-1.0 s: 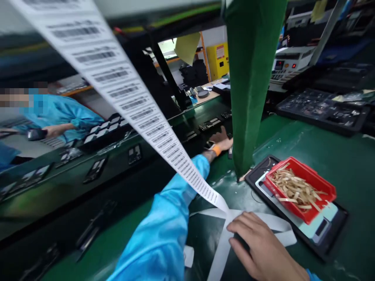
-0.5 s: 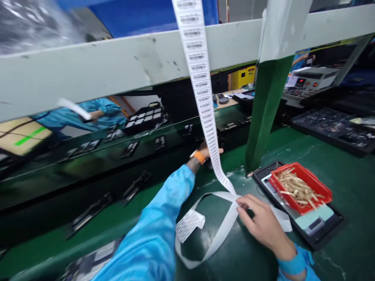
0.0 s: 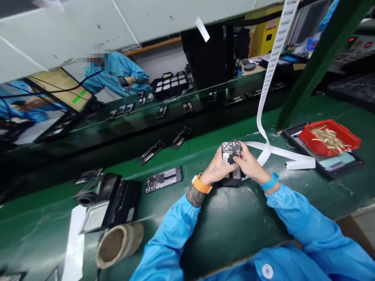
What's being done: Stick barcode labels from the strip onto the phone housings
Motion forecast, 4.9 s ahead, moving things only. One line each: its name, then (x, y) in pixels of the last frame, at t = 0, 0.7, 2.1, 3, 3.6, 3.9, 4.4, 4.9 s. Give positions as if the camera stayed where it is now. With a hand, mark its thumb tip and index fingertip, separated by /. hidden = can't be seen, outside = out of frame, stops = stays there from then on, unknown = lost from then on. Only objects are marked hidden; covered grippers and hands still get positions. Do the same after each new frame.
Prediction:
black phone housing: (231, 163) (237, 163) (231, 174) (233, 179) (255, 144) (248, 152) (239, 173) (216, 172)
left hand: (237, 165)/(231, 145) (233, 167)/(231, 143) (217, 142)/(238, 152) (226, 146)/(240, 157) (260, 116)/(267, 128) (238, 120)/(268, 137) (223, 139)/(256, 148) (209, 148)/(218, 153)
right hand: (233, 157)/(235, 140) (238, 161)/(240, 140) (239, 168)/(239, 172) (228, 168)/(228, 172) (334, 123)/(332, 130) (308, 129)/(304, 123) (264, 153)/(258, 155) (239, 169)/(244, 170)

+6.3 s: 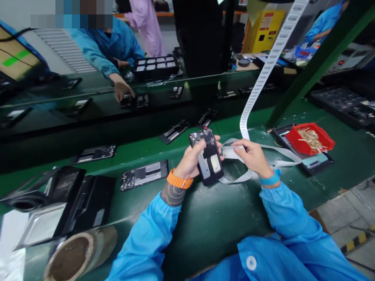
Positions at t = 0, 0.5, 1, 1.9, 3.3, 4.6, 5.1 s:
black phone housing: (207, 157) (210, 166) (212, 172) (218, 175) (225, 168) hidden (161, 95)
long white barcode label strip: (244, 119) (244, 119) (244, 119) (244, 119) (244, 119) (252, 109) (253, 107)
small white sticker sheet: (230, 152) (238, 148) (240, 159) (238, 159) (223, 152) (223, 156) (223, 156)
left hand: (205, 138)/(218, 137) (226, 160)/(231, 151) (228, 171)/(237, 151) (211, 141)/(234, 155) (211, 141)/(212, 144) unknown
right hand: (235, 148)/(231, 146) (242, 146)/(243, 144) (243, 149)/(243, 152) (244, 149)/(243, 154) (218, 167)/(222, 167) (262, 142)/(261, 143) (260, 144)/(258, 147)

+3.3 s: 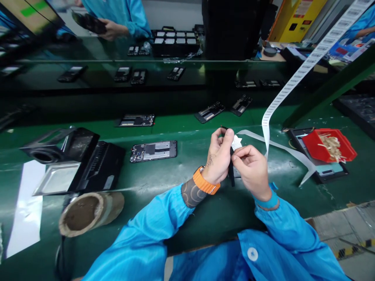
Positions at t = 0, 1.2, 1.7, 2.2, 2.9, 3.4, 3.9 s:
black phone housing: (230, 160) hidden (176, 75) stops
black phone housing: (241, 104) (241, 104) (241, 104) (246, 114) (244, 145) (239, 153) (238, 153)
long white barcode label strip: (266, 119) (272, 106) (275, 103) (275, 113) stops
small white sticker sheet: (236, 143) (230, 150) stops
right hand: (232, 155)/(236, 156) (280, 139)/(278, 141) (277, 141)/(274, 144) (271, 140)/(271, 132) (249, 139)/(250, 152) (248, 142)/(250, 156) (250, 148)/(244, 146)

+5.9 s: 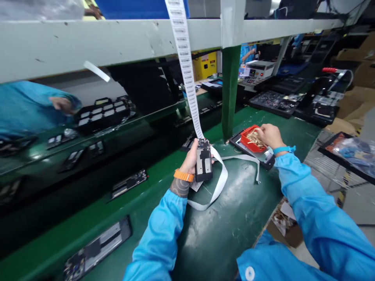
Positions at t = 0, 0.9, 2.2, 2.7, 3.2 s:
black phone housing: (203, 160) (186, 209) (165, 195) (173, 190) (181, 184)
long white barcode label strip: (197, 127) (197, 127) (197, 127) (196, 146) (192, 146)
left hand: (196, 137)/(211, 144) (163, 176)/(197, 177) (166, 173)/(175, 175) unknown
right hand: (259, 130)/(259, 132) (203, 181)/(193, 184) (207, 162)/(208, 159) (203, 157)/(205, 151) (207, 162)/(207, 157)

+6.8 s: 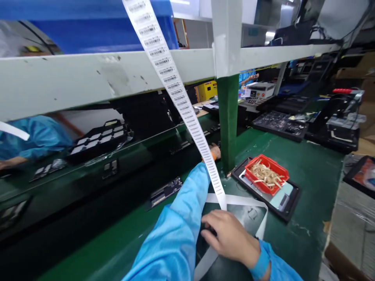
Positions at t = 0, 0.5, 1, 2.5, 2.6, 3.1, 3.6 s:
black phone housing: hidden (176, 207) (189, 255) outside outside outside outside
long white barcode label strip: (212, 170) (194, 187) stops
right hand: (204, 232)/(200, 227) (190, 238)/(191, 213) (188, 230)/(195, 241) outside outside (169, 280)/outside outside

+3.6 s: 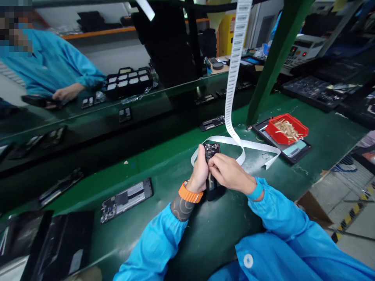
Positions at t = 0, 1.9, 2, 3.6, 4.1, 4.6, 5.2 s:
black phone housing: (213, 172) hidden (184, 170) hidden hidden hidden hidden
black phone housing: (213, 123) (213, 123) (213, 123) (213, 123) (213, 123) (235, 95) (216, 167)
long white barcode label strip: (228, 117) (228, 117) (228, 117) (228, 117) (232, 114) (242, 116) (234, 125)
right hand: (211, 169)/(212, 174) (225, 155)/(229, 155) (214, 165)/(218, 165) (233, 142)/(230, 146) (233, 152)/(232, 152) (236, 146)/(233, 148) (216, 151)/(214, 145)

